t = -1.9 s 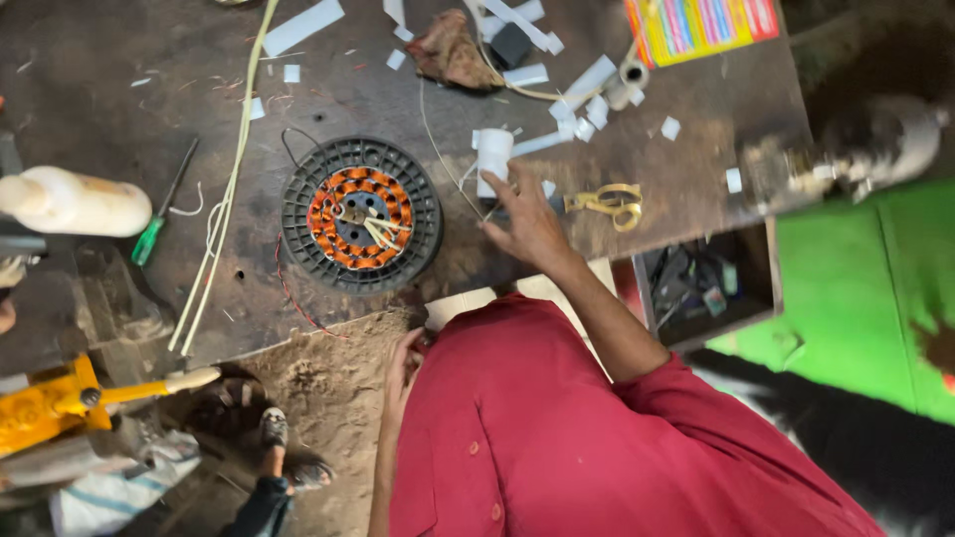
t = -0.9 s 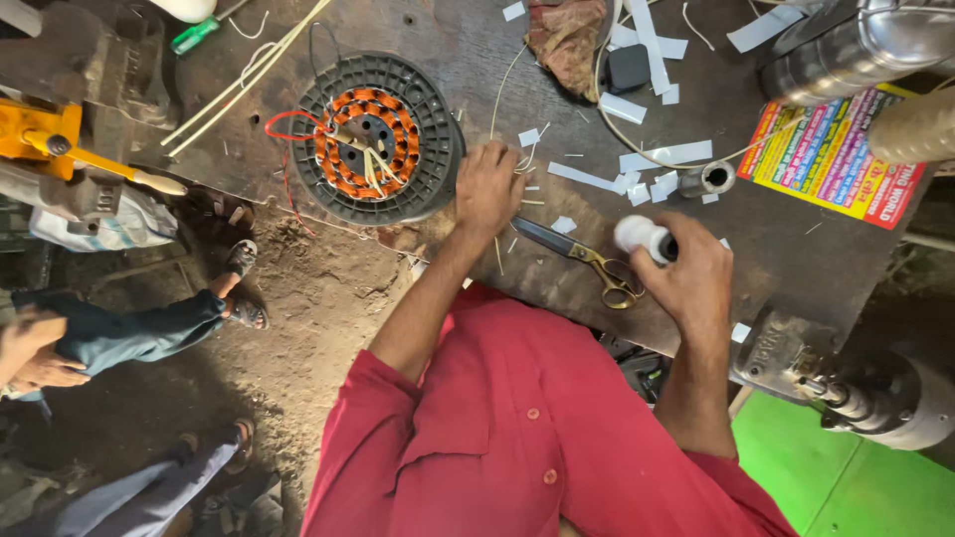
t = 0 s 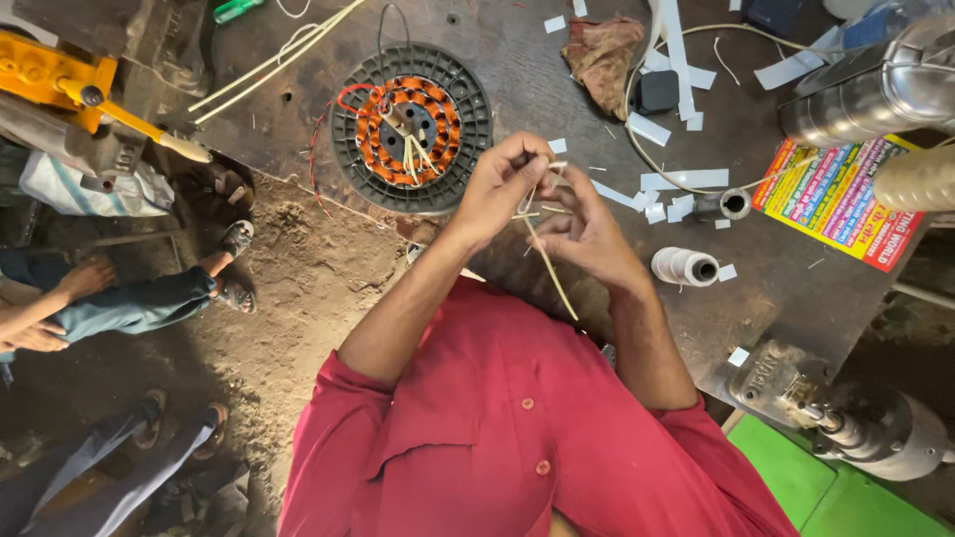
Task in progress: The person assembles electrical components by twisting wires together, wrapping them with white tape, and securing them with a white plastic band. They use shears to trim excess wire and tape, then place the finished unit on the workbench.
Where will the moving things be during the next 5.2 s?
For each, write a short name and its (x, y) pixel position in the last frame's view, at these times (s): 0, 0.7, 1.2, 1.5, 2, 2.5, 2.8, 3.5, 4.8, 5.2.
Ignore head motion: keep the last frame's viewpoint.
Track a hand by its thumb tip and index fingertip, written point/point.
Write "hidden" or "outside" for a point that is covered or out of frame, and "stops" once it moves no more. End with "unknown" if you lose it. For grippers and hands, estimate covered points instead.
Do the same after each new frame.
copper-wound fan stator: (407, 131) (407, 131) (407, 131) (407, 131) (407, 131) (407, 131) (407, 131) (407, 131) (436, 117) (436, 114)
black plastic reel: (412, 130) (412, 130) (412, 130) (412, 130) (412, 130) (412, 130) (412, 130) (412, 130) (426, 108) (427, 106)
short white string: (545, 169) (468, 142) (509, 224) (485, 228) (408, 189) (446, 198) (483, 174) (461, 129) hidden hidden
thin cream insulation sleeve: (546, 261) (693, 136) stops
left hand: (548, 161)/(554, 165) (445, 152)/(456, 143) (493, 207)/(519, 203) (472, 212)/(495, 220) (358, 192)/(360, 186) (438, 219)/(455, 203) (437, 194)/(443, 211) (423, 158)/(408, 140) (452, 173)/(410, 75) (450, 172)/(414, 88)
right hand: (539, 247)/(555, 166) (644, 204)/(675, 169) (544, 228)/(544, 215) (505, 227)/(515, 218) (498, 201)/(504, 207) (510, 212)/(512, 211) (561, 176)/(564, 171) (499, 138)/(499, 132) (475, 124)/(481, 131) (470, 128)/(468, 118)

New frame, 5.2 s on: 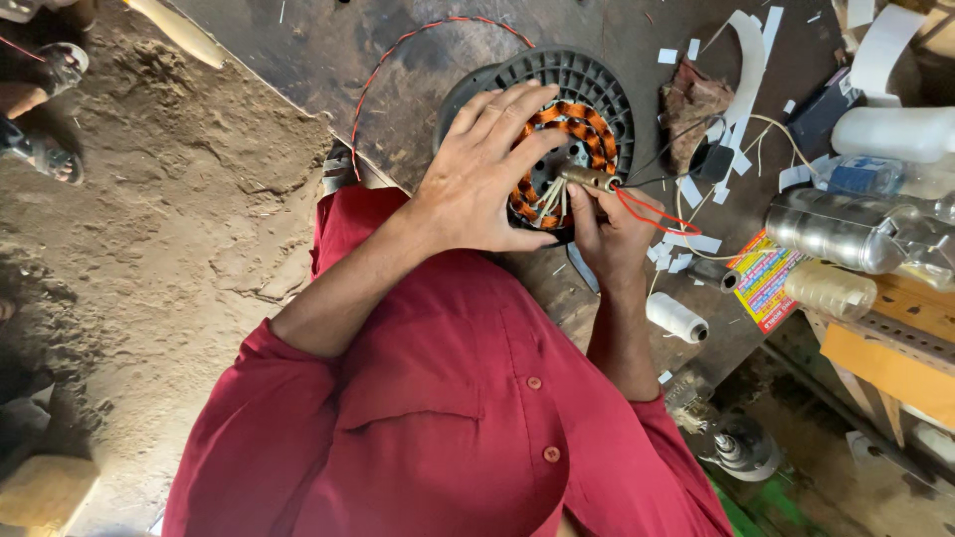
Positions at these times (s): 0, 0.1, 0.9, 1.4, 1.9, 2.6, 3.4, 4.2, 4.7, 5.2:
copper-wound fan stator: (555, 164) (557, 165) (562, 161) (579, 165) stops
black plastic reel: (542, 142) (543, 143) (555, 142) (563, 146) stops
short white string: hidden hidden hidden (579, 220) (571, 208) (608, 196) (548, 221) (581, 194) (551, 213) (550, 197)
left hand: (544, 232)/(557, 138) (540, 223)/(550, 154) (531, 174)/(535, 156) (580, 221)/(587, 206) (569, 217)/(563, 211) (576, 232)/(582, 222) (567, 219)/(560, 208) (563, 216)/(582, 204) (572, 213)/(560, 211) (523, 201)/(516, 191)
right hand: (571, 182)/(575, 172) (572, 183)/(576, 173) (576, 195)/(581, 181) (558, 260)/(563, 252) (576, 213)/(583, 210) (662, 220)/(655, 195) (579, 209)/(583, 205) (588, 193)/(590, 191) (561, 220)/(584, 219) (597, 210)/(606, 208)

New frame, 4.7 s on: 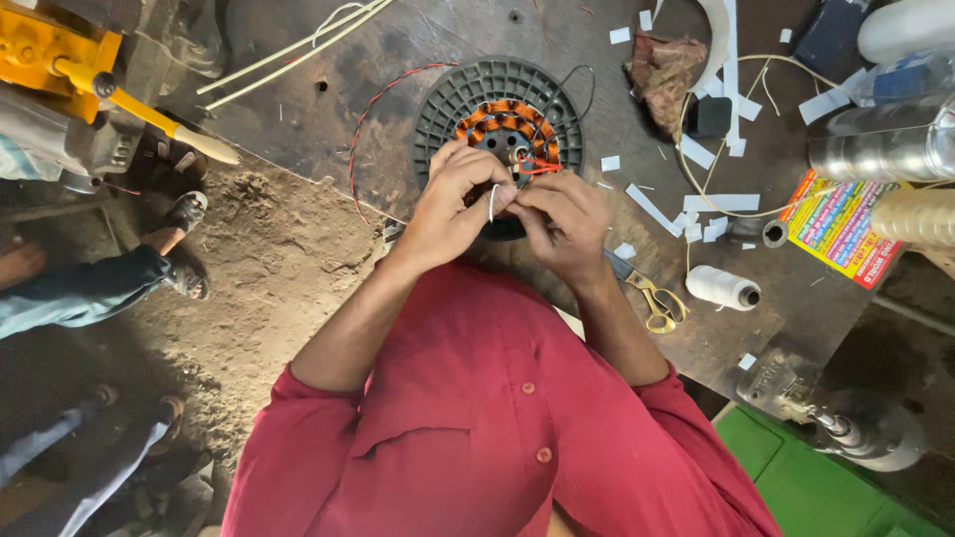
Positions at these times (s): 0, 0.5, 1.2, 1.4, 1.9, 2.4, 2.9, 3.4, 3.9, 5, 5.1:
copper-wound fan stator: (506, 152) (506, 152) (501, 150) (508, 158) (518, 152) (520, 163) (504, 154) (497, 149) (494, 161) (477, 177) (482, 183)
black plastic reel: (497, 142) (497, 142) (492, 139) (499, 146) (511, 135) (510, 145) (496, 138) (485, 129) (480, 136) (462, 157) (464, 163)
short white string: (494, 200) (494, 188) (489, 211) (500, 212) (518, 207) (536, 201) (519, 226) (509, 218) hidden (482, 236) (482, 229)
left hand: (511, 193)/(502, 196) (467, 198)/(454, 191) (483, 228)/(470, 219) (493, 225)/(482, 214) (512, 233)/(500, 229) (482, 228)/(483, 226) (520, 243)/(513, 224) (496, 217)/(490, 211) (495, 229)/(498, 136) (471, 241)/(463, 228) (471, 233)/(463, 222)
right hand: (509, 205)/(523, 196) (548, 187)/(555, 182) (540, 234)/(552, 231) (556, 228)/(562, 237) (559, 221)/(563, 228) (580, 210)/(580, 221) (530, 231)/(536, 216) (529, 227)/(532, 217) (533, 199)/(537, 190) (479, 251)/(490, 223) (490, 233)/(499, 223)

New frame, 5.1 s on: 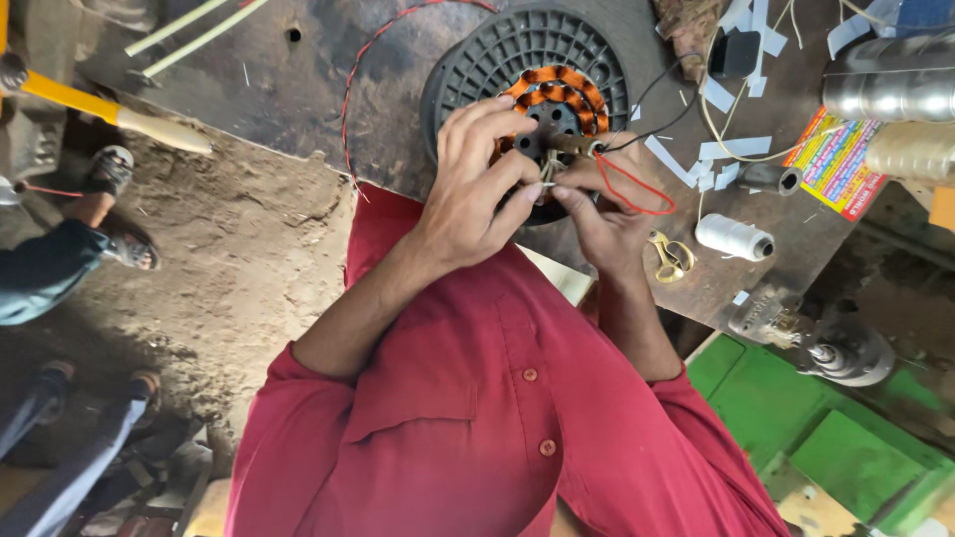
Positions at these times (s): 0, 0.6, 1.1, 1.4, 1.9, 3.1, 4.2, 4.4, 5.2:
copper-wound fan stator: (552, 130) (558, 129) (557, 136) (549, 127) (562, 137) (621, 210) (573, 191) (542, 171) (540, 157)
black plastic reel: (528, 103) (536, 98) (534, 106) (540, 85) stops
left hand: (536, 191)/(526, 179) (527, 183)/(532, 152) (527, 182)/(538, 123) (574, 155)/(566, 62) (526, 31)/(614, 19) (629, 147)/(671, 99) (652, 195)/(683, 130) (625, 124)/(641, 99) (591, 85)/(582, 93)
right hand: (552, 187)/(565, 175) (559, 173)/(560, 157) (536, 204)/(556, 155) (587, 197)/(614, 164) (614, 228)/(648, 221) (636, 270)/(679, 179) (544, 224)/(528, 198) (551, 210)/(536, 206) (556, 213)/(536, 221)

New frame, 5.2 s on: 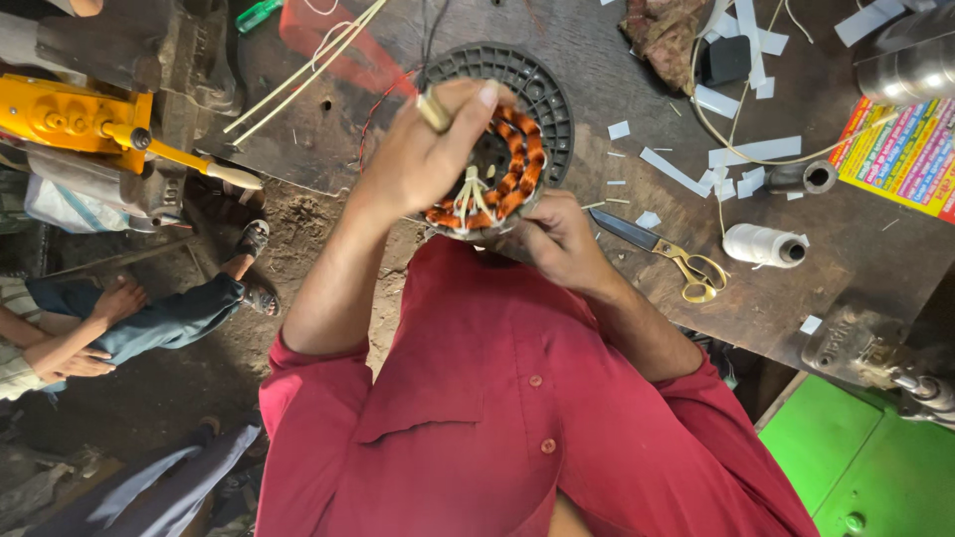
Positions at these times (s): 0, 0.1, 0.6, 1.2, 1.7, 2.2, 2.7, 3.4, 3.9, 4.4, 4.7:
copper-wound fan stator: (482, 167) (496, 183) (507, 143) (504, 123) (500, 121) (501, 123) (505, 124) (501, 124) stops
short white string: hidden hidden (506, 185) (512, 170) (509, 173) (510, 171) (511, 173) (507, 150) (515, 151) (502, 143) (508, 151)
left hand: (484, 96)/(504, 114) (494, 95)/(508, 147) (538, 150)/(505, 110) (528, 125)/(495, 94) (523, 128)/(496, 104) (524, 127)/(496, 108) (527, 134)/(500, 73) (522, 157)/(503, 161) (502, 167)/(509, 155) (491, 177)/(502, 148) (498, 168)/(504, 161)
right hand: (516, 220)/(500, 229) (519, 215)/(506, 223) (516, 189)/(503, 198) (518, 180)/(505, 188) (515, 183)/(502, 191) (515, 181)/(503, 190) (517, 181)/(505, 190) (504, 183)/(506, 178) (524, 183)/(523, 174) (516, 141)/(517, 126) (508, 184)/(526, 155)

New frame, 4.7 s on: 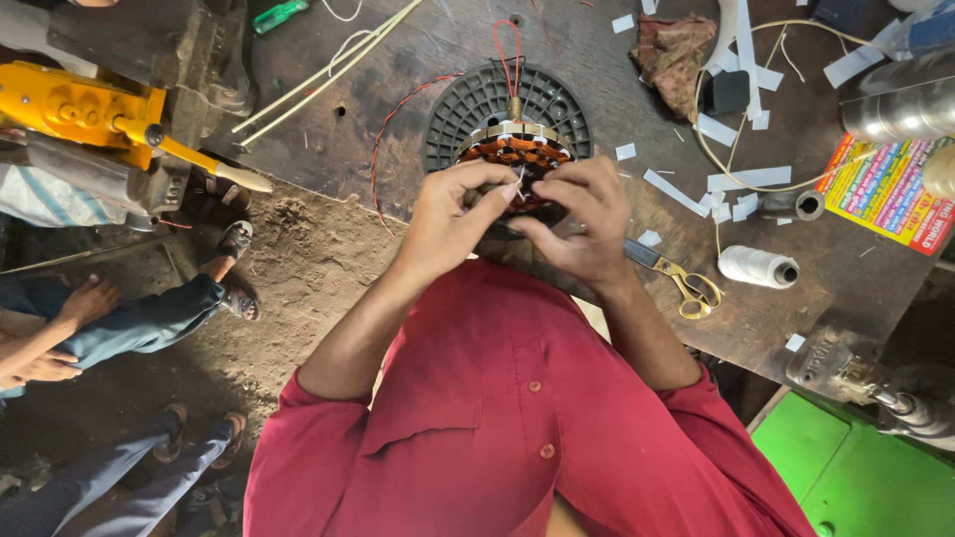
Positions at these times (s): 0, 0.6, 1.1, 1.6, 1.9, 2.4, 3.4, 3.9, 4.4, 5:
copper-wound fan stator: (513, 158) (521, 173) (506, 163) (509, 159) (514, 156) (518, 157) (485, 150) (510, 151) stops
short white string: (521, 179) (525, 177) (518, 186) (512, 177) (511, 178) (510, 179) (482, 176) (502, 172) (523, 165) (517, 164)
left hand: (509, 195)/(515, 187) (481, 180)/(478, 165) (510, 200)/(521, 190) (497, 207)/(510, 186) (499, 189)/(507, 174) (498, 185)/(505, 185) (481, 184)/(463, 179) (502, 194)/(482, 190) (514, 198)/(498, 184) (525, 197)/(528, 186)
right hand: (519, 212)/(540, 186) (572, 181)/(573, 183) (519, 216)/(524, 212) (526, 176)/(524, 167) (526, 172)/(519, 158) (520, 190)/(534, 178) (517, 190)/(530, 144) (538, 174)/(537, 160) (543, 179)/(561, 189) (526, 192)/(528, 167)

